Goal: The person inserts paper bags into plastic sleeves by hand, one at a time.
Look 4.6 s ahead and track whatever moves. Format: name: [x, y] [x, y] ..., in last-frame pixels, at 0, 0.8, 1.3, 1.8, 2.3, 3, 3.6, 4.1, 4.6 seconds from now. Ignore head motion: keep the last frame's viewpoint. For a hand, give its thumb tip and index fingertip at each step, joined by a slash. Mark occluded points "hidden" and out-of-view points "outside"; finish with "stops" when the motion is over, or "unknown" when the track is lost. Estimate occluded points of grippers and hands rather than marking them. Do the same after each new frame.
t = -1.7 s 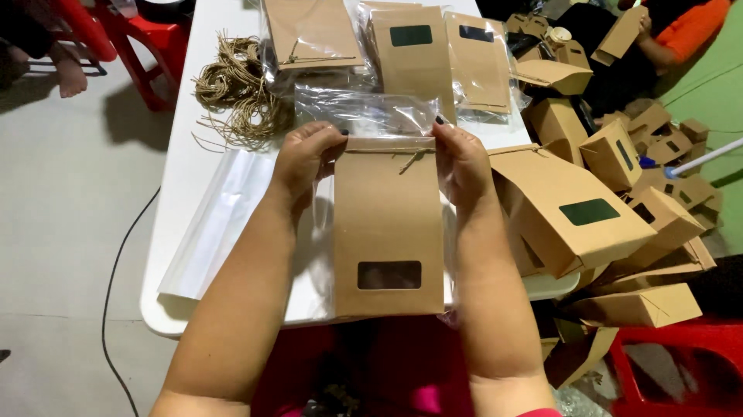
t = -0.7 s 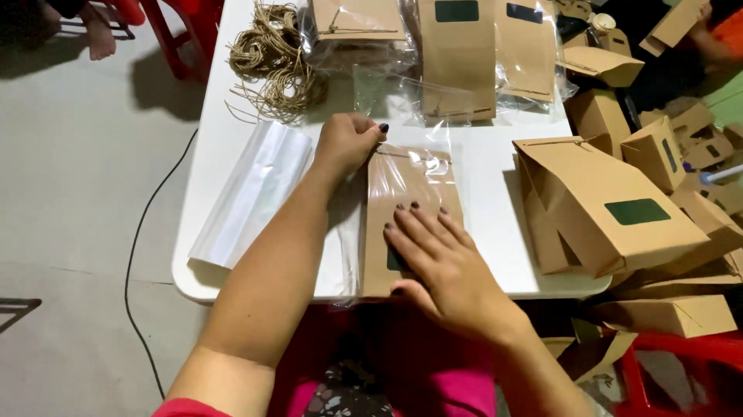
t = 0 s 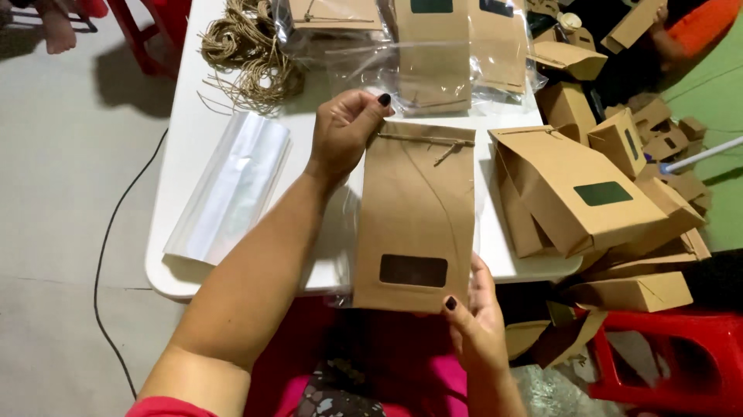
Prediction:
brown window paper bags in a clear plastic sleeve: [416, 218] [422, 245] [446, 236] [436, 235] [401, 202] [387, 193] [391, 202] [402, 211] [401, 291]
left hand: [385, 104]/[388, 120] [294, 62]/[289, 52] [367, 328]/[356, 283] [344, 321]/[335, 271] [392, 248]/[377, 211] [382, 243]/[367, 203] [377, 253]/[359, 209] [383, 268]/[369, 214] [372, 308]/[361, 244]
right hand: [450, 299]/[465, 248] [459, 317]/[464, 270] [475, 315]/[473, 271] [469, 312]/[459, 270] [481, 286]/[488, 275] [479, 288]/[465, 291] [406, 310]/[397, 304] [483, 361]/[463, 365] [433, 336]/[439, 272]

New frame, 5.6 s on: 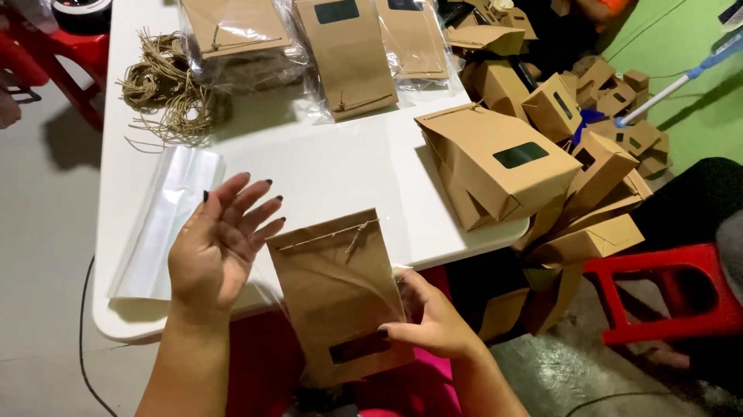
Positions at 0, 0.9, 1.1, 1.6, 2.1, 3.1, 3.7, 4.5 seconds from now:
brown window paper bags in a clear plastic sleeve: [340, 297] [367, 350] [360, 348] [337, 349] [344, 337] [298, 217] [323, 218] [325, 221]
left hand: [211, 196]/[245, 180] [351, 345]/[348, 300] [347, 343]/[346, 299] [331, 305]/[332, 299] [296, 295]/[310, 295] [223, 167]/[247, 164] [212, 150]/[215, 122] [171, 67]/[220, 32]
right hand: [380, 326]/[375, 281] [440, 234]/[462, 200] [432, 273]/[440, 256] [358, 299]/[339, 297] [408, 288]/[406, 278] [415, 171]/[418, 175] [460, 138]/[457, 136] [499, 73]/[483, 55]

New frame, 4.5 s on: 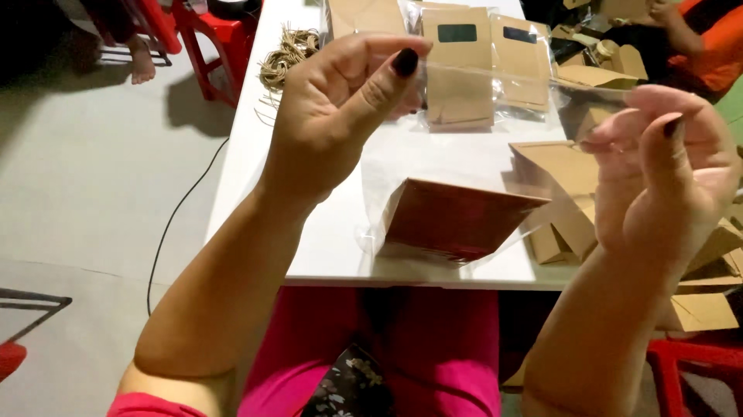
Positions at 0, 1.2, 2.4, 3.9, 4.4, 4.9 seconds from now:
brown window paper bags in a clear plastic sleeve: [453, 218] [453, 224] [411, 247] [417, 232] [449, 169] [425, 174]
left hand: [403, 72]/[428, 50] [396, 154]/[404, 135] [368, 160]/[372, 145] [372, 127]/[352, 82] [379, 93]/[358, 39] [374, 120]/[354, 77]
right hand: [652, 122]/[633, 103] [554, 172]/[555, 156] [454, 161]/[456, 151] [501, 156]/[528, 121] [608, 169]/[653, 106] [533, 199]/[576, 123]

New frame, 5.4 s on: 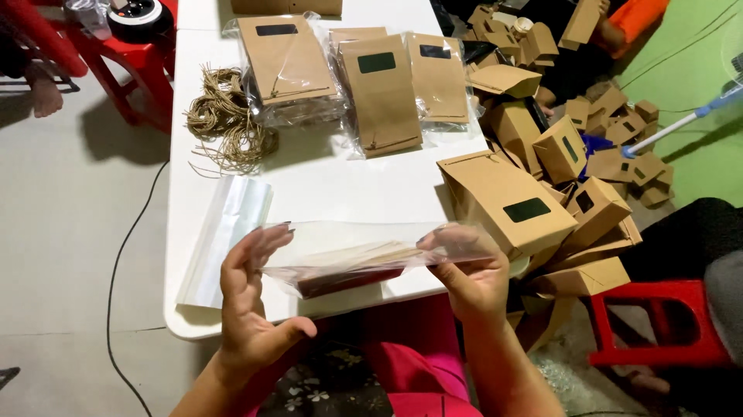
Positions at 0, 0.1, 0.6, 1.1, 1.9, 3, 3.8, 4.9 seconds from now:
brown window paper bags in a clear plastic sleeve: [352, 271] [350, 272] [358, 272] [391, 320] [373, 297] [379, 295] [384, 301] [389, 302]
left hand: [311, 334]/[258, 233] [313, 312]/[265, 244] [339, 297]/[316, 240] [361, 351]/[362, 302] [347, 235]/[347, 224] [314, 197]/[307, 173] [374, 299]/[361, 271] [366, 355]/[352, 293]
right hand: [434, 262]/[438, 239] [428, 265]/[436, 243] [442, 273]/[442, 258] [448, 296]/[446, 286] [406, 202]/[403, 212] [385, 233]/[368, 229] [420, 250]/[413, 246] [425, 247]/[419, 249]

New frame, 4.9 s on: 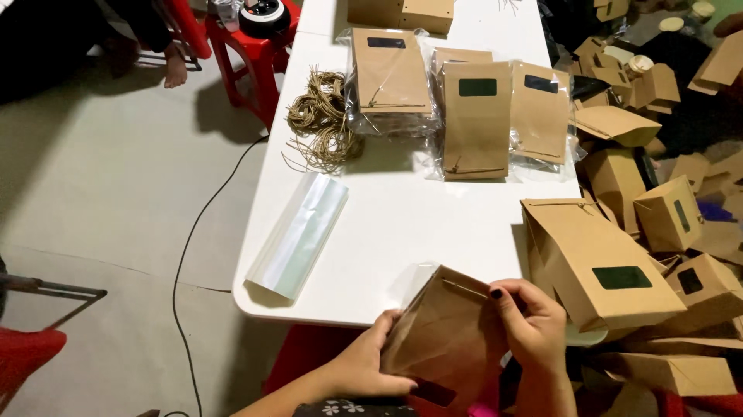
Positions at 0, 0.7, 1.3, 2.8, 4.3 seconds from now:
brown window paper bags in a clear plastic sleeve: [447, 338] [440, 307] [432, 295] [395, 300] [405, 54]
left hand: [414, 386]/[408, 316] [351, 291]/[323, 238] [361, 303]/[331, 249] [375, 276]/[354, 216] [392, 78]/[364, 56]
right hand: [498, 291]/[491, 291] [492, 334]/[486, 325] [490, 318]/[480, 321] [420, 328]/[422, 274] [472, 279]/[477, 258]

